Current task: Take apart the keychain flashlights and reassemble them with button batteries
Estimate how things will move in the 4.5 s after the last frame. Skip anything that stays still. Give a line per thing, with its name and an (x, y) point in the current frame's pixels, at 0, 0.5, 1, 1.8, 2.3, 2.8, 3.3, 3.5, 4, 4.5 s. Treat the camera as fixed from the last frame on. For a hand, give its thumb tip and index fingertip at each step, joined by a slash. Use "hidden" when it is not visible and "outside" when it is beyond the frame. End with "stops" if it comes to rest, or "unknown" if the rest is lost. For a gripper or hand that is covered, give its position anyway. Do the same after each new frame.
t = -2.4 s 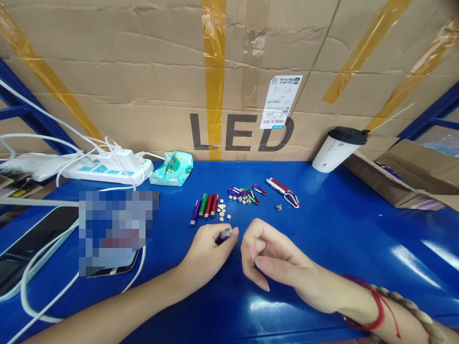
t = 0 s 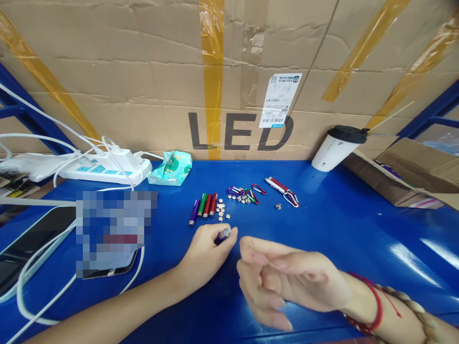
right hand: (266, 262)/(266, 268) (263, 245)/(264, 254) (261, 243)/(263, 257) (250, 260)/(253, 266) (249, 252)/(254, 268) (247, 219)/(243, 237) (250, 219)/(239, 213) (248, 221)/(239, 213) (246, 232)/(242, 221) (242, 235)/(240, 228)

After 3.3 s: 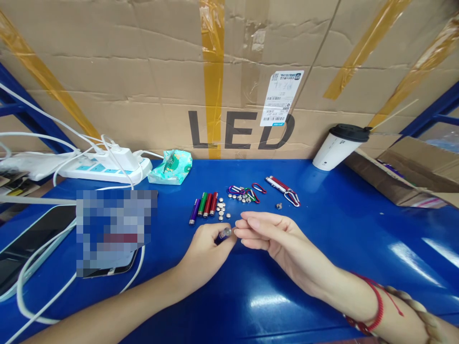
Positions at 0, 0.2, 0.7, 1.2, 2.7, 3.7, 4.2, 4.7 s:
right hand: (251, 218)/(239, 213) (249, 220)/(240, 213) (247, 232)/(243, 221) (242, 234)/(240, 227) (243, 238)/(240, 215) (246, 226)/(240, 213) (244, 229)/(237, 211) (243, 228)/(236, 212)

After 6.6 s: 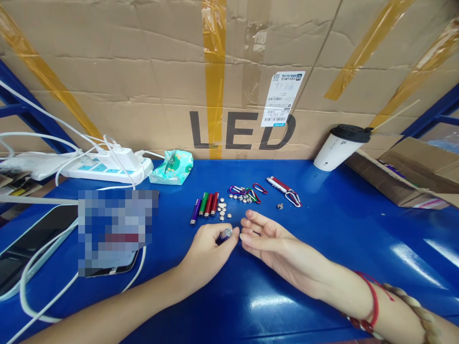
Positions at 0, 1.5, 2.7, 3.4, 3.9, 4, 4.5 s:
left hand: (238, 229)/(221, 247) (239, 231)/(221, 246) (246, 236)/(225, 251) (242, 229)/(220, 246) (241, 233)/(224, 248) (240, 231)/(225, 248) (238, 239)/(221, 248)
right hand: (245, 238)/(244, 213) (242, 245)/(242, 218) (241, 247)/(235, 225) (243, 257)/(242, 234) (242, 238)/(235, 228) (244, 236)/(236, 226) (238, 243)/(227, 221)

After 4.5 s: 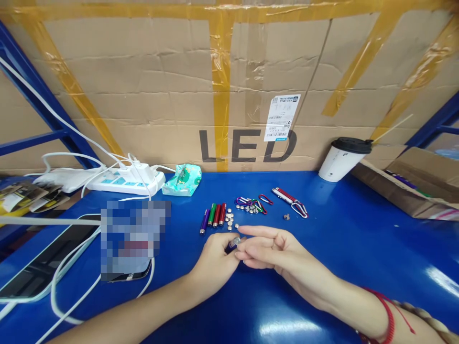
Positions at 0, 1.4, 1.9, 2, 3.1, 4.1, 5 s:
blue flashlight body: (234, 243) (226, 241) (231, 247) (234, 252) (245, 283) (222, 243) (238, 260)
silver button battery: (237, 226) (237, 226) (237, 226) (237, 226) (237, 226) hidden (244, 254)
left hand: (247, 247)/(230, 256) (250, 231)/(235, 248) (260, 244)/(233, 260) (266, 248)/(233, 265) (262, 278)/(238, 299) (241, 237)/(229, 255) (257, 263)/(235, 275)
right hand: (247, 248)/(236, 229) (239, 257)/(235, 237) (254, 228)/(245, 221) (258, 225)/(249, 216) (238, 233)/(230, 226) (241, 233)/(242, 232) (250, 261)/(242, 257)

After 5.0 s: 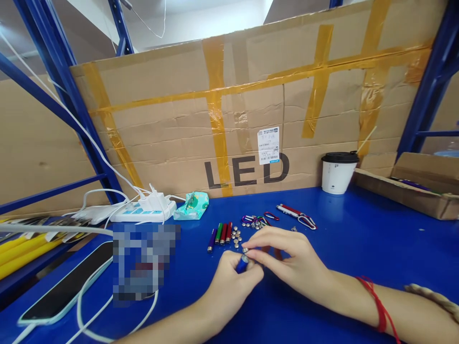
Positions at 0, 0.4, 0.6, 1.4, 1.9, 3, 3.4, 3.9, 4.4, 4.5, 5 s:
blue flashlight body: (242, 263) (240, 265) (239, 263) (239, 263) (240, 258) (238, 246) (253, 248) (252, 254) (261, 267) (261, 268) (259, 264)
silver flashlight end cap: hidden hidden hidden hidden hidden (257, 225) (261, 233) (264, 245) (270, 263) (270, 264) (267, 259)
left hand: (262, 264)/(241, 278) (263, 267)/(249, 271) (264, 262)/(250, 270) (264, 256)/(239, 283) (260, 255)/(240, 276) (251, 242)/(248, 258) (257, 247)/(264, 257) (261, 251)/(269, 252) (267, 265)/(279, 275) (266, 267)/(278, 278) (265, 263)/(281, 263)
right hand: (249, 252)/(243, 251) (254, 256)/(237, 260) (254, 254)/(240, 261) (256, 231)/(244, 230) (263, 231)/(256, 218) (258, 222)/(258, 225) (261, 229)/(261, 234) (262, 243)/(266, 247) (267, 263)/(271, 263) (266, 265)/(271, 266) (263, 263)/(280, 269)

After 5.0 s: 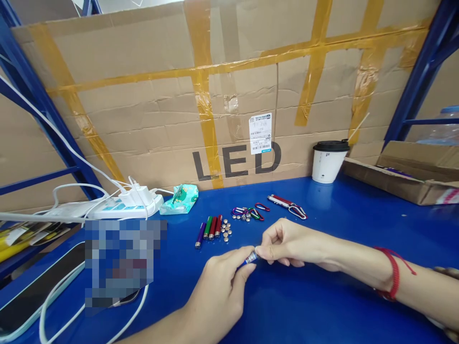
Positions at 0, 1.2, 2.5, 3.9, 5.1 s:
left hand: (255, 259)/(270, 257) (253, 260)/(262, 255) (253, 263)/(247, 265) (261, 262)/(249, 267) (256, 265)/(254, 263)
right hand: (252, 259)/(270, 264) (246, 257)/(269, 259) (251, 258)/(261, 255) (258, 261)/(264, 256) (253, 260)/(267, 258)

